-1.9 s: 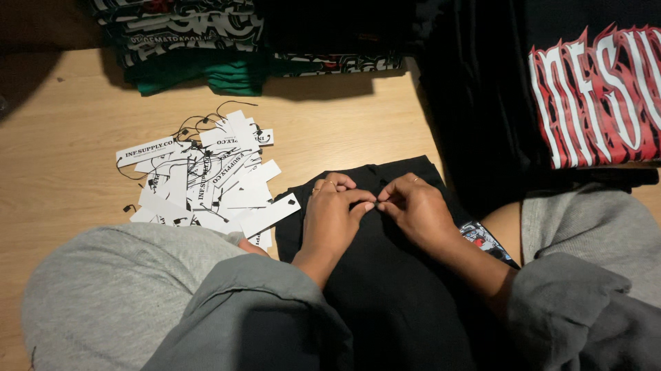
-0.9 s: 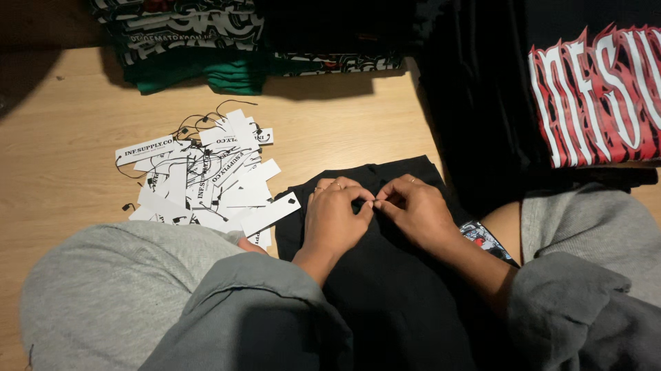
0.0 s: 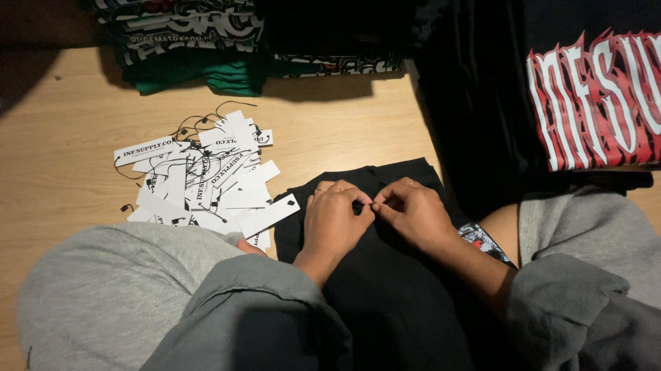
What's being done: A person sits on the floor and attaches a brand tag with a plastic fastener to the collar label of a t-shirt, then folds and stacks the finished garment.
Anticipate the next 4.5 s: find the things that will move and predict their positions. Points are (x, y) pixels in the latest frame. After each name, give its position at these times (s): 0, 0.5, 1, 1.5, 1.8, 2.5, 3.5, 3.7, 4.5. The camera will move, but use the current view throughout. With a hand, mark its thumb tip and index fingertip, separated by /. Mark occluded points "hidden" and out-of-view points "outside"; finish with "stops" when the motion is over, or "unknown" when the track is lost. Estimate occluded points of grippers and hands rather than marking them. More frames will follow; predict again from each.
white brand hang tag: (270, 214) (270, 214) (270, 214) (270, 214) (270, 214) (270, 214) (356, 217) (355, 218) (360, 201)
left hand: (365, 207)/(368, 207) (367, 202)/(368, 203) (367, 204)/(373, 196) (368, 201)/(372, 200) (368, 204)/(371, 202) (366, 202)/(371, 201) (352, 193)/(347, 184) (356, 196)/(345, 184) (350, 204)/(364, 186)
right hand: (377, 208)/(379, 203) (379, 205)/(384, 202) (380, 209)/(381, 202) (380, 203)/(383, 205) (379, 207)/(383, 205) (380, 203)/(382, 200) (389, 199)/(384, 198) (384, 212)/(383, 205) (394, 217)/(368, 189)

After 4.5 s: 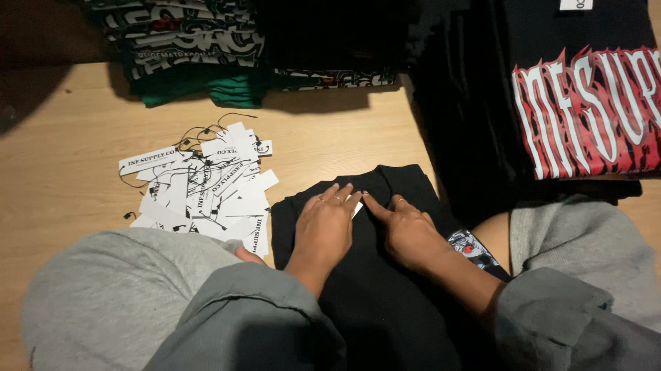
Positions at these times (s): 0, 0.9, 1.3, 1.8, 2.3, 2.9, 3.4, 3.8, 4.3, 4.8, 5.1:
white brand hang tag: (356, 210) (354, 221) (355, 216) (371, 219) (367, 218) (360, 199) (360, 206) (361, 207) (360, 206) (360, 196) (360, 203)
left hand: (347, 213)/(360, 196) (373, 250)/(367, 209) (369, 242)/(370, 204) (381, 254)/(361, 204) (380, 244)/(360, 199) (371, 210)/(358, 193) (372, 207)/(358, 193) (373, 207)/(359, 194) (371, 207)/(359, 194) stops
right hand: (389, 226)/(365, 199) (386, 218)/(391, 213) (404, 201)/(409, 201) (393, 209)/(388, 202) (385, 229)/(367, 207) (388, 228)/(369, 202) (369, 240)/(371, 224) (355, 249)/(375, 236) (361, 235)/(373, 224) (355, 238)/(371, 234) (357, 234)/(375, 229)

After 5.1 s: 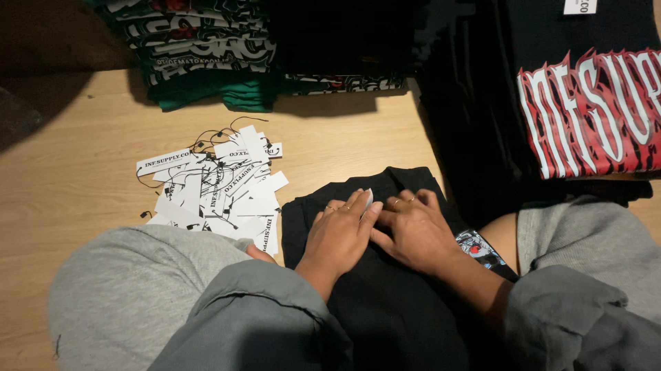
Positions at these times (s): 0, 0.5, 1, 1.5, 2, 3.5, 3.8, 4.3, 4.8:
white brand hang tag: (369, 202) (369, 203) (370, 202) (377, 219) stops
right hand: (366, 233)/(383, 229) (365, 234)/(381, 221) (373, 234)/(374, 202) (380, 241)/(380, 233) (383, 235)/(381, 211) (378, 230)/(384, 235) (377, 230)/(379, 235) (380, 240)/(380, 234) (376, 235)/(381, 238)

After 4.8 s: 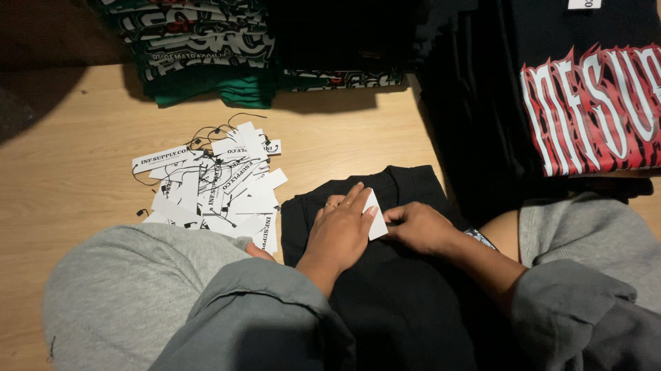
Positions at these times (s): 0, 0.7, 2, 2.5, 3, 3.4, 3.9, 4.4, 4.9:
left hand: (372, 206)/(368, 191) (373, 205)/(367, 190) (373, 207)/(368, 191) (371, 218)/(365, 190) (395, 243)/(363, 193) (381, 209)/(362, 189) (390, 212)/(363, 189) (376, 213)/(363, 185) (383, 209)/(378, 193)
right hand: (376, 233)/(381, 235) (378, 232)/(376, 223) (387, 212)/(392, 204) (394, 213)/(393, 199) (392, 208)/(388, 201) (393, 224)/(375, 204) (389, 225)/(388, 222) (392, 234)/(394, 227) (384, 233)/(378, 218)

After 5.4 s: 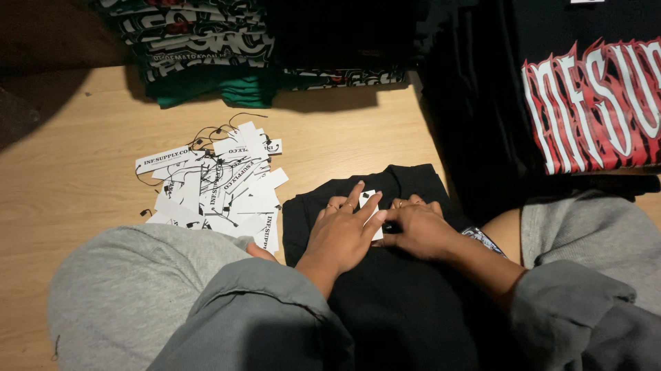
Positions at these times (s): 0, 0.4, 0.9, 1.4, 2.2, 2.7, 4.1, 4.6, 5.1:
left hand: (383, 209)/(377, 197) (381, 208)/(378, 195) (380, 209)/(375, 194) (378, 215)/(368, 190) (374, 218)/(367, 191) (374, 215)/(368, 190) (337, 207)/(329, 182) (325, 202)/(315, 179) (350, 222)/(321, 192)
right hand: (377, 243)/(381, 232) (381, 233)/(378, 230) (378, 230)/(391, 216) (384, 213)/(384, 217) (385, 221)/(393, 222) (374, 242)/(385, 231) (377, 210)/(395, 183) (417, 209)/(409, 172) (392, 218)/(386, 200)

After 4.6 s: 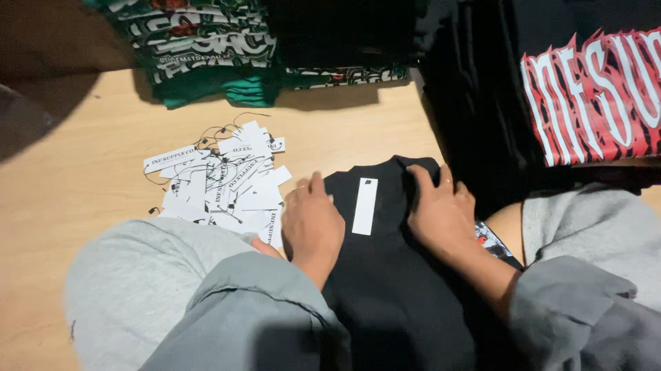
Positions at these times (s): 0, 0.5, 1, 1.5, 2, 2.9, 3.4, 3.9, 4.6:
white brand hang tag: (365, 206) (365, 206) (371, 202) (375, 208) (377, 215) (384, 216) (383, 217) (380, 212) (375, 207)
left hand: (326, 198)/(316, 176) (350, 218)/(322, 189) (370, 225)/(353, 208) (366, 214)/(368, 201) (368, 226)/(373, 208) (328, 211)/(323, 201) (333, 216)/(314, 217) (325, 199)/(313, 195) (330, 223)/(311, 182)
right hand: (418, 204)/(410, 168) (393, 214)/(387, 196) (400, 218)/(386, 209) (401, 233)/(386, 212) (391, 226)/(389, 214) (438, 207)/(437, 182) (447, 203)/(453, 190) (437, 193)/(447, 180) (444, 208)/(433, 195)

